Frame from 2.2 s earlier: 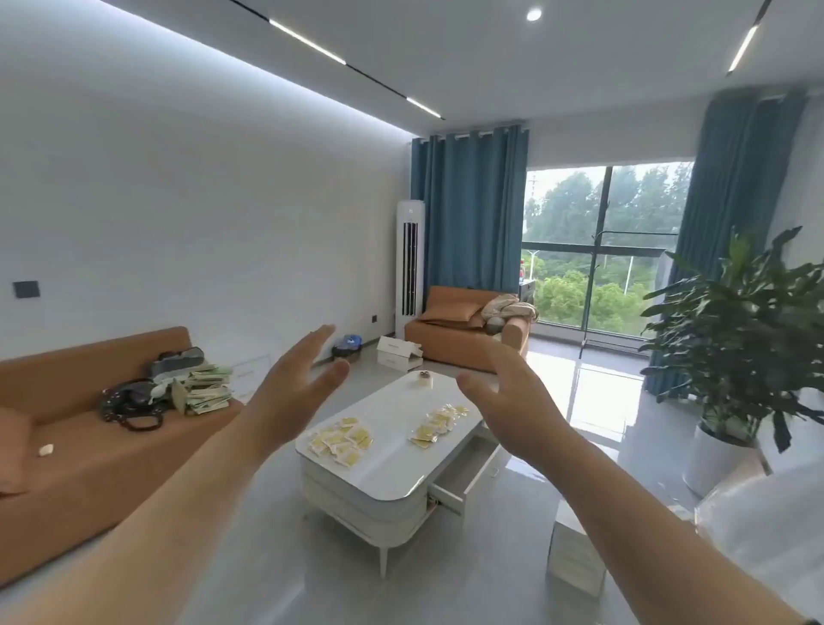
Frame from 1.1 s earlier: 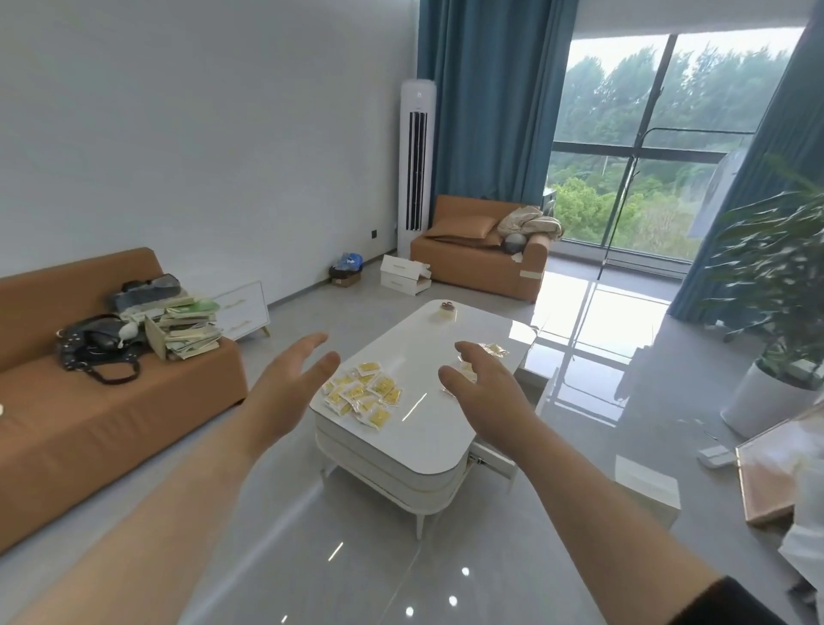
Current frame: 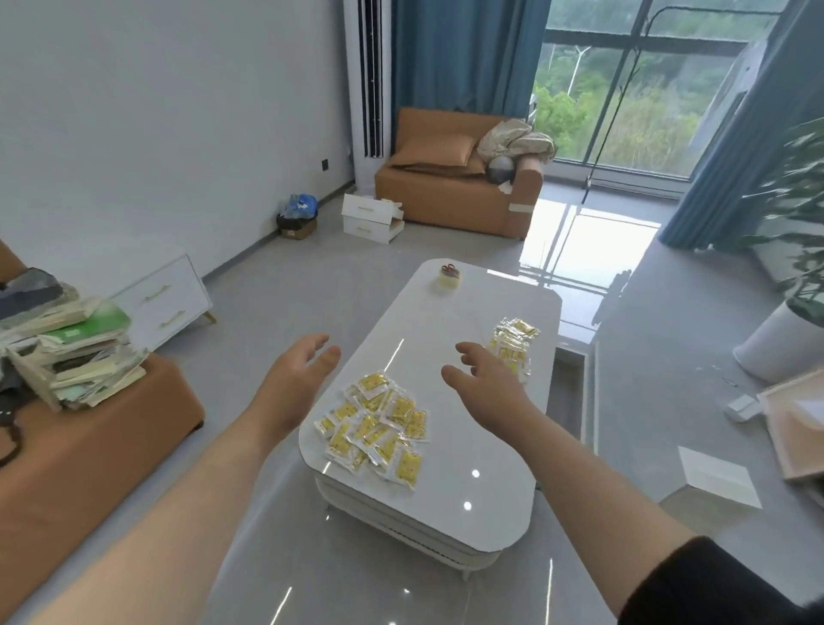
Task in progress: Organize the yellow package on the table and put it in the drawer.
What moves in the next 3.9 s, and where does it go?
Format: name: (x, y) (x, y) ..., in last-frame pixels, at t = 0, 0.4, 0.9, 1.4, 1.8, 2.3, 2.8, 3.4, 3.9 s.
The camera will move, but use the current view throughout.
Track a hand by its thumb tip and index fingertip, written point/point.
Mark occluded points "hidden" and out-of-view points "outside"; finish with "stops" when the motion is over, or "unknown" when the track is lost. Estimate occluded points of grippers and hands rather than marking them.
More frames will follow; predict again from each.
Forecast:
left hand: (335, 345)/(327, 331) (357, 321)/(350, 316) (374, 335)/(370, 338) (365, 365)/(362, 364) (373, 384)/(365, 375) (361, 379)/(359, 374) (366, 395)/(363, 388) stops
right hand: (447, 364)/(457, 341) (445, 334)/(456, 324) (441, 335)/(446, 334) (413, 397)/(419, 406) (401, 407)/(409, 412) (400, 405)/(410, 406) (395, 400)/(406, 401) stops

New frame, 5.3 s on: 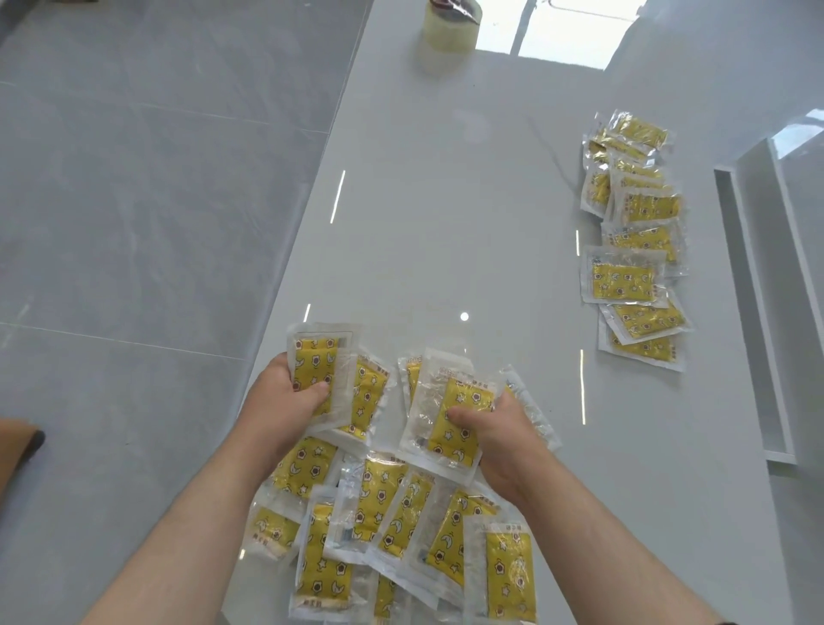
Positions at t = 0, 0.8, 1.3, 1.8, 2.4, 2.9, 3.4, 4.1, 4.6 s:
stack of yellow packets: (319, 374) (312, 313) hidden hidden hidden hidden hidden hidden hidden
stack of yellow packets: (457, 419) (540, 359) hidden hidden hidden hidden hidden hidden outside
left hand: (327, 381)/(329, 362) (318, 346)/(315, 288) unknown
right hand: (433, 412)/(460, 386) (522, 351)/(509, 328) unknown

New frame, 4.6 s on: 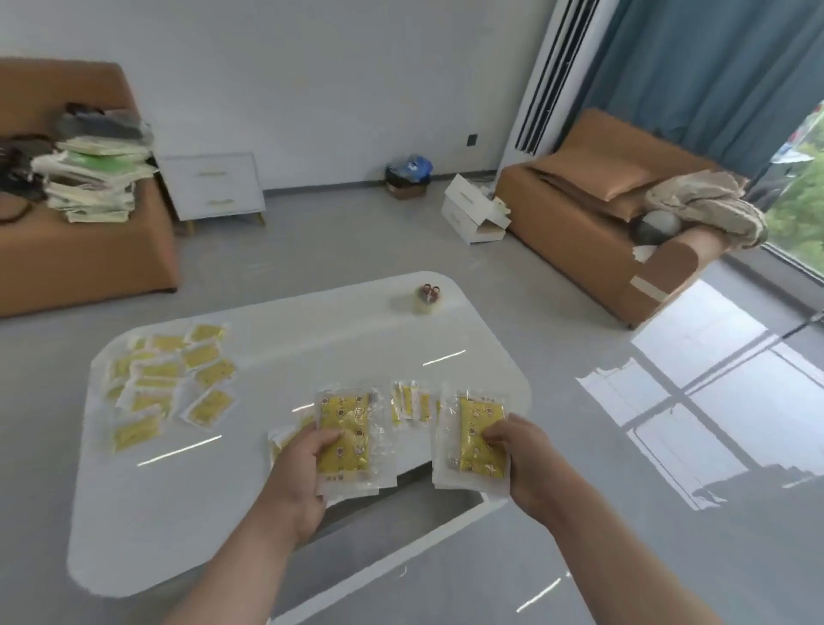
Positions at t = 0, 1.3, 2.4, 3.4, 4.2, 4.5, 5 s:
stack of yellow packets: (348, 437) (304, 562) (293, 548) (287, 549) (283, 551) stops
stack of yellow packets: (476, 439) (351, 527) (339, 522) (323, 527) (318, 534) stops
left hand: (343, 433)/(354, 418) (306, 564)/(301, 559) (296, 568)/(296, 531) (297, 565)/(298, 528) (295, 564)/(287, 538) (296, 561)/(285, 538) (282, 554)/(275, 544)
right hand: (485, 442)/(475, 429) (357, 526)/(348, 529) (342, 526)/(338, 522) (327, 520)/(332, 519) (327, 530)/(319, 510) (317, 542)/(308, 521) (315, 541)/(307, 514)

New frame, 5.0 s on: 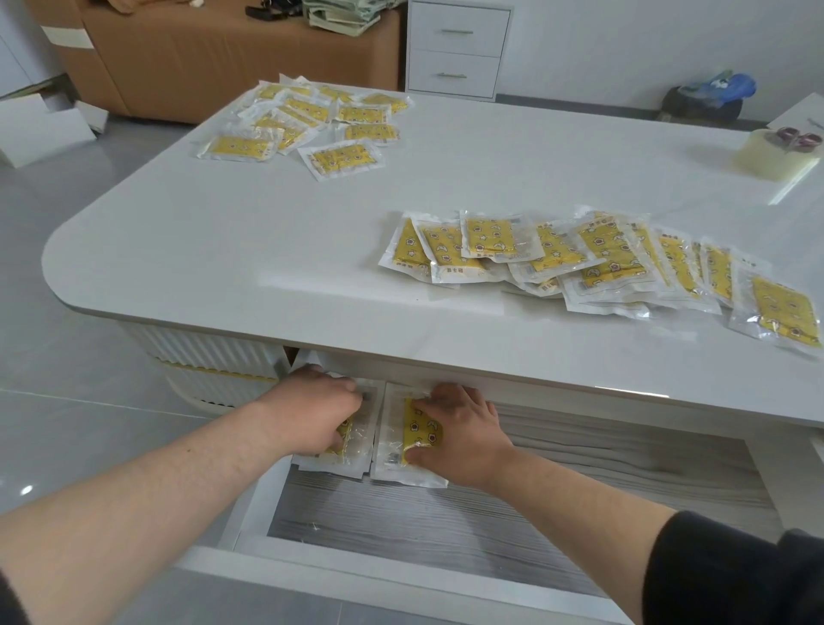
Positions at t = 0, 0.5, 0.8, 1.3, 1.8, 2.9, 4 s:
left hand: (343, 433)/(340, 409) (342, 437)/(339, 411) (366, 423)/(378, 380) (344, 334)/(382, 350) unknown
right hand: (405, 448)/(411, 398) (401, 447)/(410, 396) (402, 426)/(414, 385) (445, 368)/(426, 396) unknown

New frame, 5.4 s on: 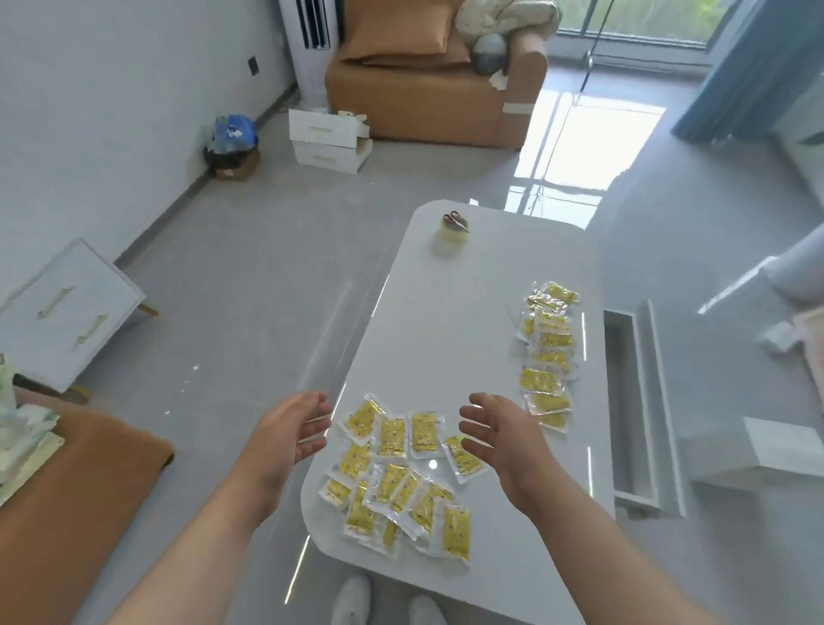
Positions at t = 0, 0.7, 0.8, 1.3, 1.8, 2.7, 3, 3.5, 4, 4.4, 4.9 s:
stack of yellow packets: (395, 486) (395, 486) (398, 486) (399, 488) (408, 495) (405, 493) (402, 484) (381, 472) (361, 413) (433, 473) outside
stack of yellow packets: (453, 530) (453, 530) (455, 532) (447, 522) (438, 514) (440, 510) (445, 501) (425, 492) (460, 457) outside hidden
left hand: (320, 394)/(330, 400) (389, 474)/(370, 467) (398, 482)/(369, 470) (408, 492)/(380, 476) (414, 501)/(409, 488) (411, 500)/(411, 482) (404, 485)/(398, 468) (377, 465)/(383, 456) (352, 414)/(357, 396) (426, 511)/(433, 469) outside
right hand: (478, 400)/(467, 403) (464, 526)/(476, 524) (460, 531)/(483, 533) (444, 515)/(466, 524) (432, 505)/(449, 517) (430, 501)/(437, 506) (436, 492)/(440, 490) (418, 482)/(415, 474) (456, 447)/(451, 431) outside/(640, 592) unknown

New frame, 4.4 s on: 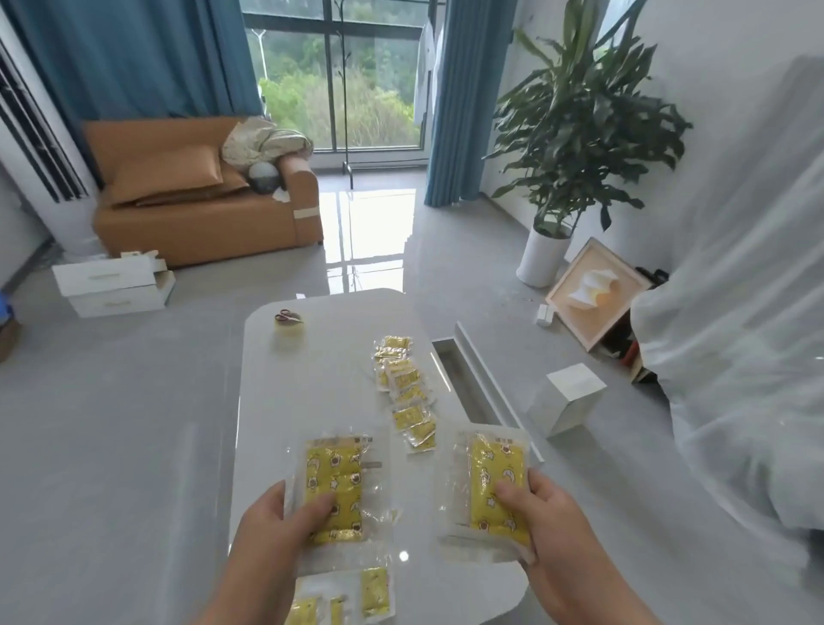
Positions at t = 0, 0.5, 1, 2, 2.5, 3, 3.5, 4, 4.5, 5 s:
stack of yellow packets: (337, 491) (721, 544) (802, 438) (724, 244) (634, 223) (541, 212) (525, 239) (535, 296) (481, 384) (461, 400)
stack of yellow packets: (493, 488) outside outside (794, 236) (667, 212) (556, 198) (495, 225) (488, 271) (459, 360) (439, 392)
left hand: (338, 507)/(335, 488) (713, 554)/(701, 530) (800, 446)/(781, 432) (716, 251)/(705, 248) (627, 231)/(617, 230) (534, 223)/(528, 220) (516, 250)/(516, 250) (532, 307)/(526, 301) (481, 391)/(475, 391) (460, 406)/(452, 411)
right hand: (491, 493)/(476, 477) outside outside (791, 236)/(784, 231) (666, 214)/(662, 211) (560, 198)/(550, 196) (498, 221)/(493, 222) (491, 266)/(484, 270) (461, 356)/(462, 360) (441, 387)/(441, 390)

